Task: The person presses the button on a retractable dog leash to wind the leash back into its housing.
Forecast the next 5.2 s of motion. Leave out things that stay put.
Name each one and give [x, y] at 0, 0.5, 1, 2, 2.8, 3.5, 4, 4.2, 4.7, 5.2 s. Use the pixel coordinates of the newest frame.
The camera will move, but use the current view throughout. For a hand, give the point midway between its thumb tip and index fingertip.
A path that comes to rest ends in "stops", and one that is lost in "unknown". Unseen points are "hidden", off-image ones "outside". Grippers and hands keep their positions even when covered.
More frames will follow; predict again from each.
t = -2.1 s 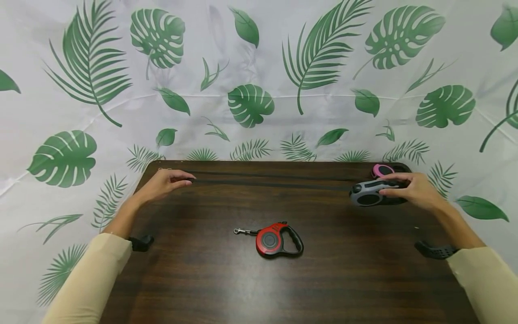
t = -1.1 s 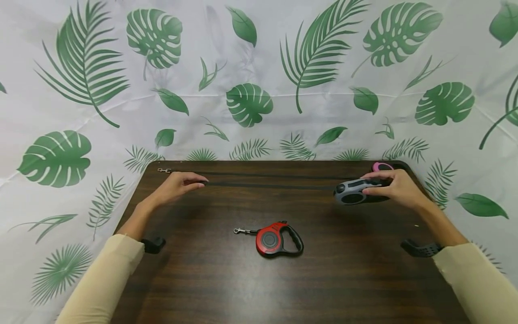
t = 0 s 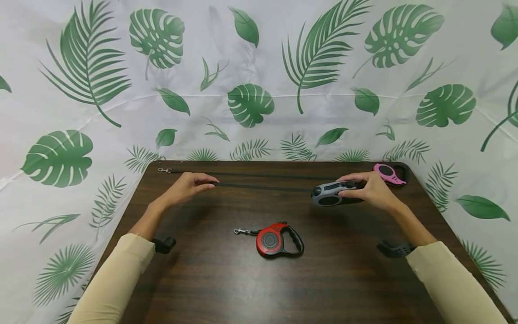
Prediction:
gray retractable dog leash: [335, 193] [324, 195] [316, 195] [304, 193] [292, 194] [281, 196] [279, 199] [278, 199] [277, 197] [277, 206]
left hand: [217, 184] [225, 185] [230, 186] [240, 188] [251, 190] [259, 194] [260, 194] [260, 194] [259, 191] [254, 198]
right hand: [342, 188] [330, 189] [323, 189] [310, 189] [298, 190] [287, 189] [285, 190] [285, 190] [284, 185] [282, 193]

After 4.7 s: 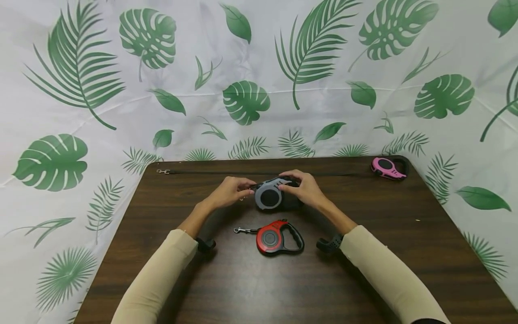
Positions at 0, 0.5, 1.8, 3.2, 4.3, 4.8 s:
left hand: [257, 189] [252, 196] [201, 178] [181, 175] [174, 182] [174, 183]
right hand: [282, 182] [281, 190] [340, 177] [390, 175] [393, 179] [394, 179]

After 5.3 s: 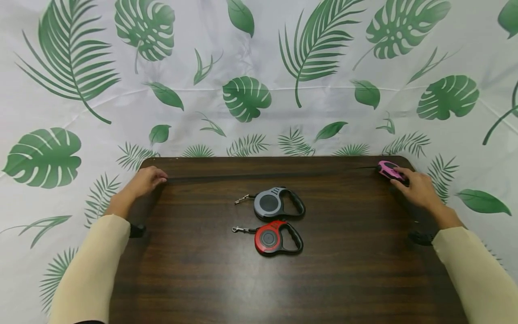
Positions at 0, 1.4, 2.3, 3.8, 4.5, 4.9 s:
pink retractable dog leash: [393, 173] [406, 172] [411, 176] [418, 176] stops
left hand: [169, 179] [176, 182] [170, 183] [152, 176] stops
right hand: [396, 174] [413, 167] [419, 166] [427, 163] stops

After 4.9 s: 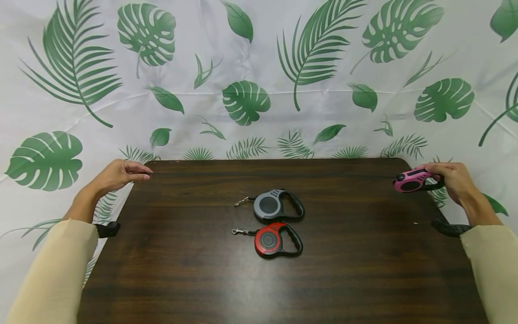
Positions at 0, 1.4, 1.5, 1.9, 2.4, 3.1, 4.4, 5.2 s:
pink retractable dog leash: [416, 180] [412, 176] [412, 176] [406, 175] [400, 173] [387, 171] [370, 172] [358, 174]
left hand: [153, 176] [152, 176] [152, 176] [155, 175] [159, 173] [173, 172] [189, 170] [201, 170]
right hand: [424, 167] [418, 171] [417, 171] [413, 169] [406, 167] [392, 165] [374, 166] [363, 167]

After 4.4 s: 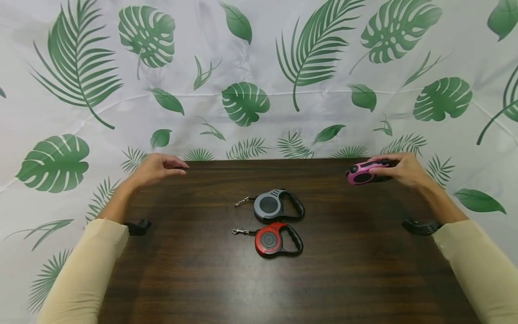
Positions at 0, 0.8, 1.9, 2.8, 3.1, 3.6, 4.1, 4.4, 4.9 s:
pink retractable dog leash: [369, 172] [358, 174] [343, 175] [321, 178] [313, 179] [301, 179] [292, 180] [289, 180] [282, 184]
left hand: [189, 171] [202, 171] [217, 172] [233, 176] [238, 177] [247, 179] [257, 180] [261, 181] [264, 184]
right hand: [374, 165] [362, 167] [347, 170] [324, 173] [317, 173] [304, 174] [296, 174] [291, 174] [284, 177]

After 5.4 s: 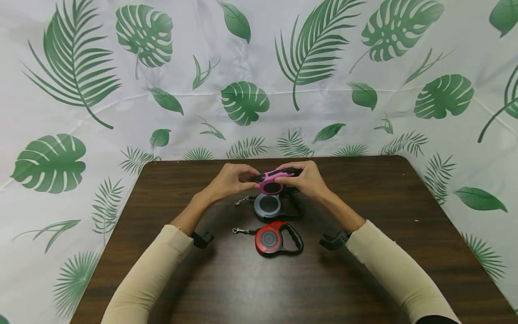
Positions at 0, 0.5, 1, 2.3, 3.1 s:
pink retractable dog leash: [277, 182] [268, 184] [246, 190] [214, 207] [214, 212]
left hand: [262, 182] [257, 183] [236, 186] [204, 201] [206, 205]
right hand: [279, 175] [271, 177] [252, 182] [226, 195] [226, 199]

